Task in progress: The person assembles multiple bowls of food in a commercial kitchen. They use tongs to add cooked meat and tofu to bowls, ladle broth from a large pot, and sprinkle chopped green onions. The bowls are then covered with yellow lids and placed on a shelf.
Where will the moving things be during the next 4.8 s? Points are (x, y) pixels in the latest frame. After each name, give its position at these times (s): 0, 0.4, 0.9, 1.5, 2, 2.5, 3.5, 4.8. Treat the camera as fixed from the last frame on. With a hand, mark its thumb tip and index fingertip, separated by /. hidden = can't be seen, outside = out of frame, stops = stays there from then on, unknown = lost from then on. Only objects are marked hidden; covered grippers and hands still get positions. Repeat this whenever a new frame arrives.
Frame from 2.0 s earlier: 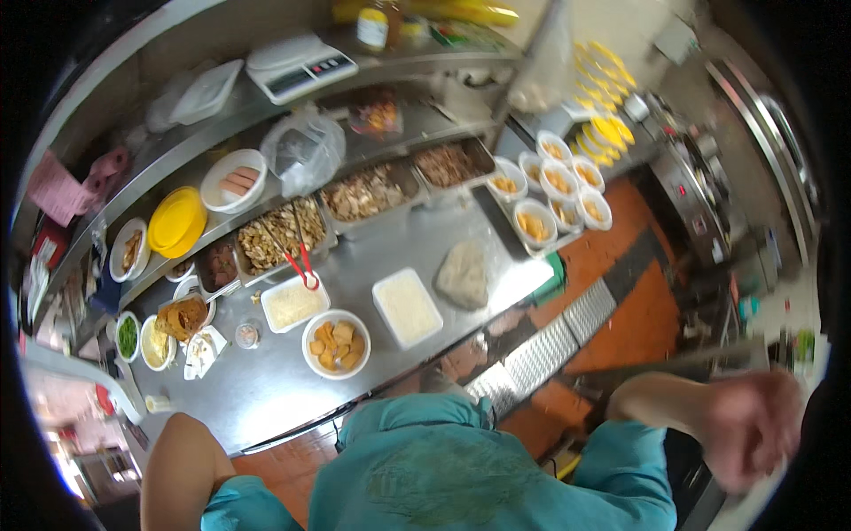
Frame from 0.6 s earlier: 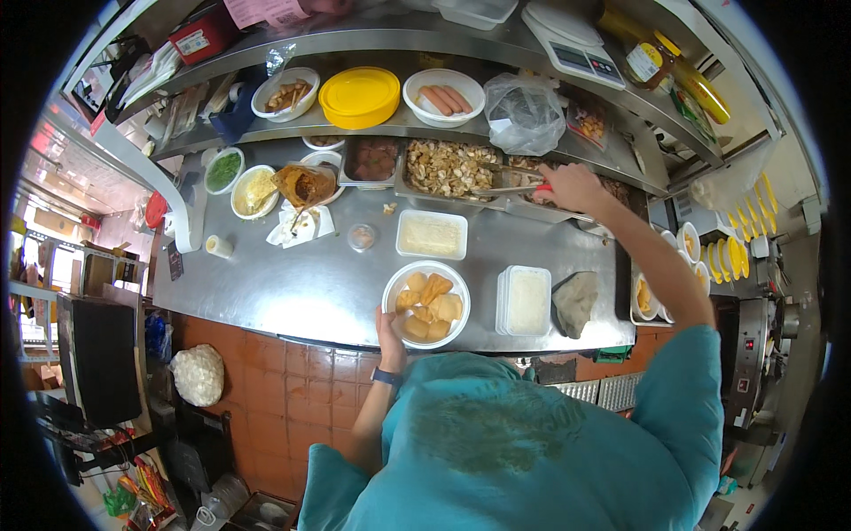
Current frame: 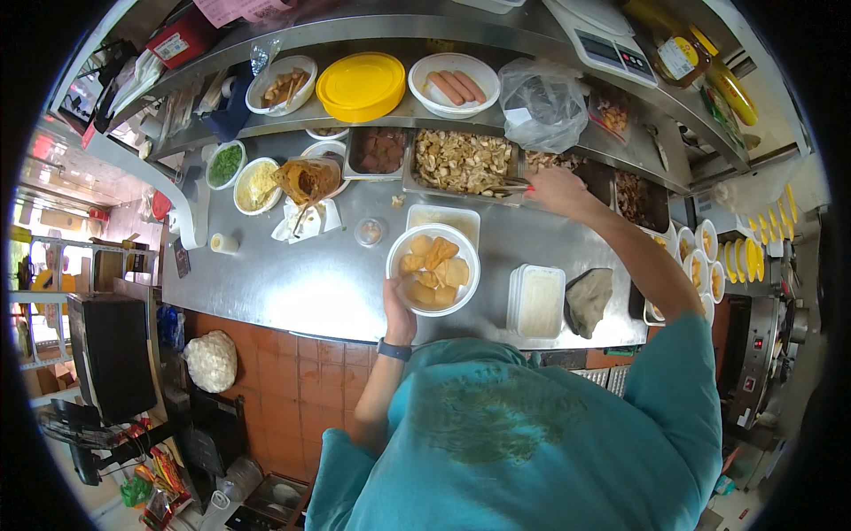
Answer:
white bowl of tofu and meat: (432, 269) (438, 244) (462, 241) (464, 244) (463, 238) (473, 246) (518, 269) (553, 237)
metal tongs with red handles: (519, 187) (513, 181) (489, 245) (512, 198) (515, 220) (623, 245) (638, 218) (721, 314)
left hand: (395, 277)/(403, 266) (399, 243)/(407, 237) (421, 236)/(431, 230) (424, 239)/(435, 231) (424, 232)/(434, 226) (434, 239)/(443, 230) (479, 272)/(484, 257) (515, 235)/(528, 222)
right hand: (523, 197)/(528, 180) (527, 191)/(531, 176) (532, 249)/(544, 234) (527, 201)/(545, 199) (554, 230)/(561, 235) (605, 246)/(615, 248) (592, 199)/(600, 215) (639, 289)/(644, 295)

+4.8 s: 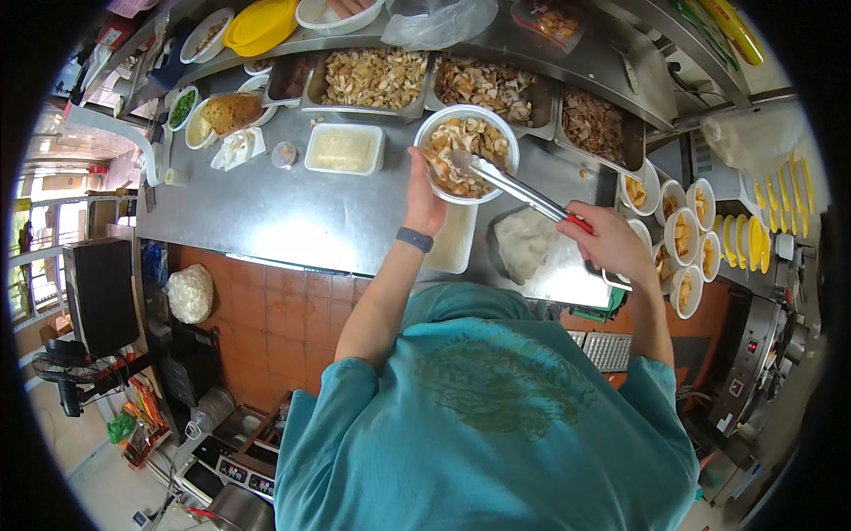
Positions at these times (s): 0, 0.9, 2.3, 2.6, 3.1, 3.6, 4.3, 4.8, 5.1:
white bowl of tofu and meat: (465, 154) (474, 152) (468, 159) (470, 158) (472, 172) (494, 168) (517, 160) stops
metal tongs with red handles: (535, 199) (572, 187) (559, 202) (582, 166) (602, 145) (615, 147) (633, 166) (630, 151) (630, 182)
left hand: (408, 148)/(440, 138) (421, 144)/(450, 137) (415, 146)/(446, 142) (415, 146)/(447, 143) (418, 154)/(449, 151) (446, 153)/(472, 150) (475, 144)/(493, 142) (473, 145)/(491, 142) (479, 143)/(495, 143)
right hand: (562, 222)/(575, 233) (605, 217)/(609, 233) (587, 236)/(598, 238) (602, 204)/(609, 214) (607, 156)/(627, 158) (617, 163)/(625, 175) (636, 200)/(651, 209) (641, 172)/(648, 187) (652, 220)/(654, 235)

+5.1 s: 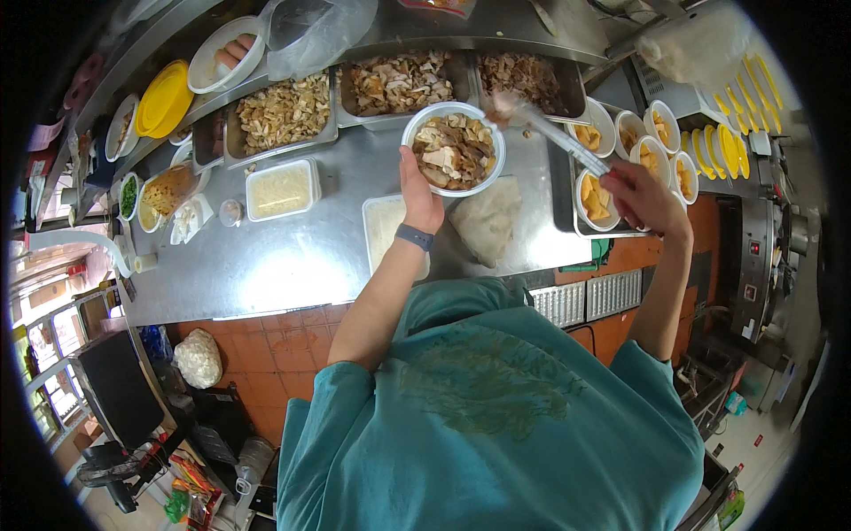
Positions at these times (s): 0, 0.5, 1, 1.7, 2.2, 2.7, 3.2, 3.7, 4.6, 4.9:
white bowl of tofu and meat: (453, 149) (439, 161) (289, 335) outside outside outside outside outside outside outside
metal tongs with red handles: (565, 142) (565, 122) (521, 145) hidden hidden hidden hidden hidden hidden hidden
left hand: (403, 149)/(422, 140) (381, 160)/(411, 146) (258, 364)/(271, 336) outside outside outside outside outside outside outside
right hand: (599, 176)/(607, 190) (568, 132)/(578, 132) (460, 139)/(457, 127) outside outside outside outside outside outside outside

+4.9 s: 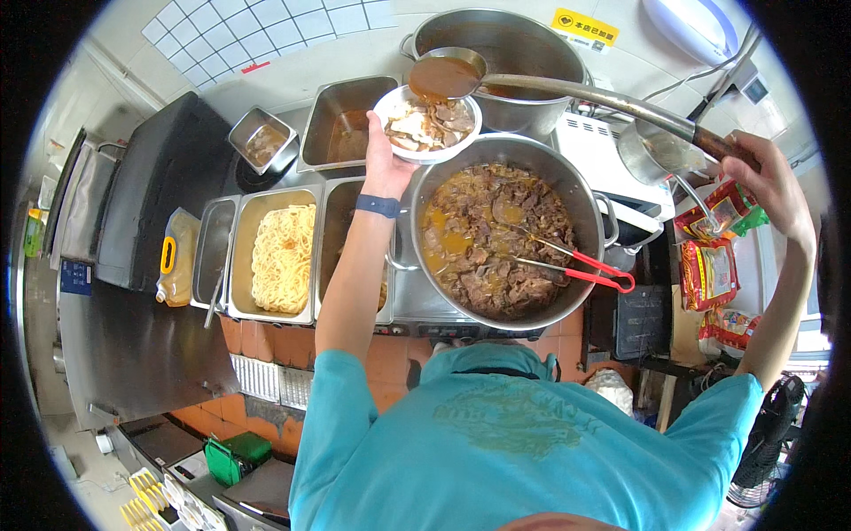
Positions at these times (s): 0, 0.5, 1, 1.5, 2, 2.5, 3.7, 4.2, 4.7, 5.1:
white bowl of tofu and meat: (427, 123) (423, 120) (419, 133) (416, 150) (421, 134) (427, 124) (362, 288) (366, 484) outside outside
long steel ladle: (585, 93) (578, 91) (546, 73) (521, 84) (571, 60) (596, 88) (570, 80) hidden hidden hidden
left hand: (368, 111)/(403, 107) (363, 112)/(399, 106) (362, 129)/(393, 120) (361, 146)/(392, 137) (368, 129)/(397, 120) (367, 113)/(402, 109) (305, 325)/(320, 287) (360, 506)/(348, 485) outside outside
right hand: (727, 153)/(732, 142) (730, 183)/(731, 149) (609, 88)/(625, 90) (558, 81)/(571, 77) (656, 82)/(667, 96) (730, 147)/(732, 152) (589, 57)/(588, 46) (368, 266)/(351, 249) outside outside

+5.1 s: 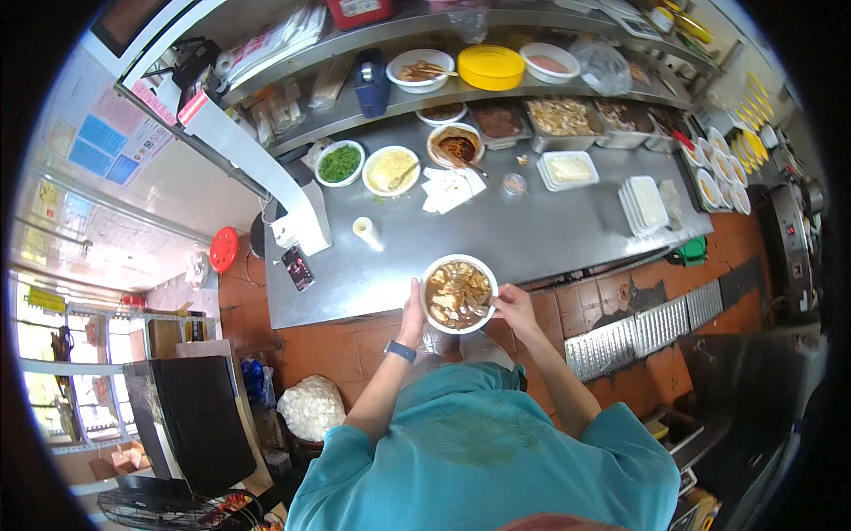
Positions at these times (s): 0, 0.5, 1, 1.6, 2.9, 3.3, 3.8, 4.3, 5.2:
white bowl of tofu and meat: (459, 293) (411, 257) (403, 250) stops
white roll of plastic wrap: (368, 234) (368, 234) (368, 234) (368, 234) (368, 234) (372, 234) (369, 228) (341, 219) (344, 221)
handful of chopped greens: hidden hidden hidden hidden hidden hidden (364, 157) (367, 151) (404, 247)
left hand: (413, 281)/(433, 285) (378, 255)/(389, 261) (353, 224)/(354, 218) (387, 195)/(378, 196) (325, 252)/(323, 248) (375, 241)/(363, 219) (370, 235)/(360, 220) (341, 233)/(331, 217) (384, 258)/(382, 240)
right hand: (491, 300)/(492, 297) (445, 261)/(444, 258) (423, 170)/(424, 164) (427, 177)/(428, 175) (435, 197)/(433, 189) (355, 167)/(346, 155) (358, 158)/(360, 150) (355, 143)/(356, 141) (422, 249)/(419, 239)

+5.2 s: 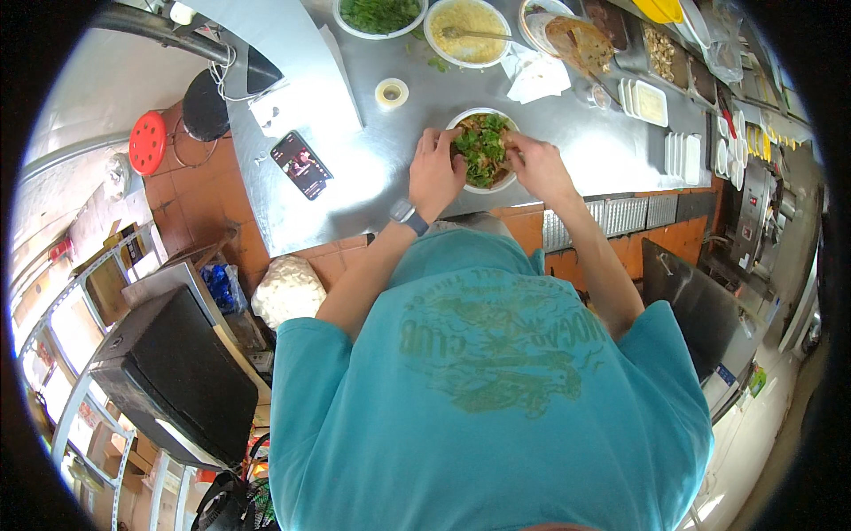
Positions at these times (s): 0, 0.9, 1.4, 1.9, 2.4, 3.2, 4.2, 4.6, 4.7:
pinch of chopped greens: hidden (404, 4) (486, 86) (493, 127) (493, 127) hidden hidden hidden hidden
round yellow lid: (661, 8) (661, 8) (661, 8) (661, 8) outside (473, 143) (464, 145) (479, 149) (486, 150)
left hand: (457, 158)/(457, 133) (394, 204)/(396, 191) (406, 172)/(410, 161) (430, 165)/(428, 149) (413, 223)/(400, 214) (425, 149)/(418, 137) (430, 133)/(427, 135) (474, 185)/(454, 170) (483, 188)/(460, 169)
right hand: (512, 156)/(507, 140) (410, 2)/outside (493, 90)/(495, 79) (527, 149)/(524, 137) outside (513, 137)/(508, 129) (489, 153)/(495, 158) (500, 174)/(493, 169) (507, 177)/(500, 169)

